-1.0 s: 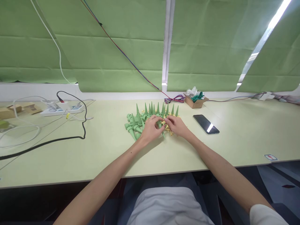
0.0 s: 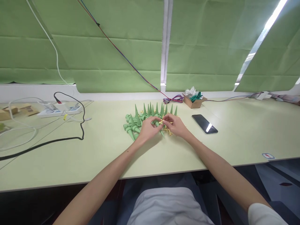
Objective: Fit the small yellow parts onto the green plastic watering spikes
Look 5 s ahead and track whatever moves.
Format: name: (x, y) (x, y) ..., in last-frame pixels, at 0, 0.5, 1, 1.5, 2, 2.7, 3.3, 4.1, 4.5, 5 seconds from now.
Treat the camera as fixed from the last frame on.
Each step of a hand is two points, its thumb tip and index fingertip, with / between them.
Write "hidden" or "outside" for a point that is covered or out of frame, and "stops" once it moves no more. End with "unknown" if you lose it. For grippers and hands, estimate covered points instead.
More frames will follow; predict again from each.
right hand: (163, 121)/(163, 121) (163, 120)/(164, 122) (163, 117)/(168, 126) (162, 120)/(166, 126) (162, 120)/(163, 124) (162, 121)/(164, 124) stops

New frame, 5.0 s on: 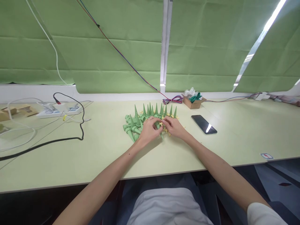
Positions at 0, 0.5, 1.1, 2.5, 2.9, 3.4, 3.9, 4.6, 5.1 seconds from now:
left hand: (162, 126)/(163, 124) (164, 126)/(164, 124) (163, 126)/(163, 123) (164, 127)/(165, 125) (164, 127)/(166, 123) (163, 126)/(164, 123) (163, 127)/(163, 121) (160, 121)/(156, 117) (153, 114)/(151, 115)
right hand: (163, 121)/(165, 126) (163, 119)/(167, 127) (163, 120)/(168, 126) (163, 120)/(168, 128) (164, 120)/(170, 128) (163, 120)/(166, 127) (163, 119)/(170, 127) (161, 122)/(167, 130) (156, 128)/(163, 130)

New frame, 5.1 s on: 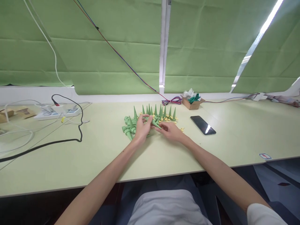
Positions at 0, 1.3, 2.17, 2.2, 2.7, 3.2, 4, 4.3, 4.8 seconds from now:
green plastic watering spike: (156, 124) (164, 117) (180, 115) (180, 115) (179, 119) (177, 120) (178, 117) stops
left hand: (152, 115)/(150, 116) (160, 123)/(157, 120) (163, 128)/(164, 128) (163, 128)/(165, 129) (163, 130)/(166, 133) stops
right hand: (156, 129)/(163, 132) (170, 113)/(171, 117) (180, 110)/(180, 112) (179, 111)/(180, 113) (179, 115)/(179, 116) (177, 115)/(179, 117) (171, 130)/(183, 131) (168, 130)/(179, 131) (168, 123)/(175, 127)

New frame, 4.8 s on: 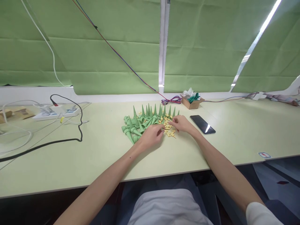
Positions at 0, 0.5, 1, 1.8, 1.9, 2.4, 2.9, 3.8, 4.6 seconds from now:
small yellow valve part: hidden hidden hidden hidden hidden hidden (168, 126) (164, 126) (161, 122)
left hand: (163, 131)/(165, 133) (158, 124)/(160, 124) (159, 125)/(161, 125) (165, 128)/(165, 120) (166, 129)/(166, 121) (164, 124)/(163, 119) (164, 126)/(164, 122) (161, 128)/(160, 121) (159, 126)/(159, 119)
right hand: (168, 123)/(175, 126) (163, 128)/(161, 123) (165, 126)/(163, 125) (167, 123)/(166, 123) (166, 122)/(166, 124) (168, 123)/(170, 127) (168, 129)/(168, 131) (166, 128)/(167, 130) (161, 122)/(163, 124)

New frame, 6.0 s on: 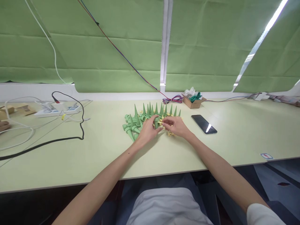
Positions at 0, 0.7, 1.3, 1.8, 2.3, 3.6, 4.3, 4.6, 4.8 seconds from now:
green plastic watering spike: (157, 122) (157, 122) (156, 122) (156, 121) (157, 119) (160, 120) (160, 118) (162, 115) (162, 115)
small yellow valve part: (161, 123) (162, 123) (161, 122) (161, 122) (163, 120) (164, 118) stops
left hand: (162, 128)/(160, 117) (163, 126)/(160, 118) (162, 121)/(160, 118) (162, 120)/(159, 118) (163, 120)/(162, 115) (161, 116)/(161, 121) (162, 118)/(161, 117) stops
right hand: (162, 124)/(162, 125) (163, 123)/(164, 126) (163, 123)/(164, 128) (162, 123)/(166, 128) (163, 120)/(170, 127) (165, 118)/(164, 122) (165, 118)/(171, 125) (166, 116)/(173, 124) (167, 115)/(172, 124)

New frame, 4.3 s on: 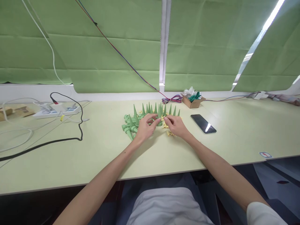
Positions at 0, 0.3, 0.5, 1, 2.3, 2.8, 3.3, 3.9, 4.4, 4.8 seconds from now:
left hand: (161, 118)/(160, 117) (161, 120)/(161, 116) (162, 120)/(160, 115) (159, 116)/(159, 128) (164, 121)/(160, 125) (163, 123)/(160, 122) (156, 113)/(160, 127) (164, 120)/(162, 125) (164, 123)/(162, 124) (162, 118)/(160, 123)

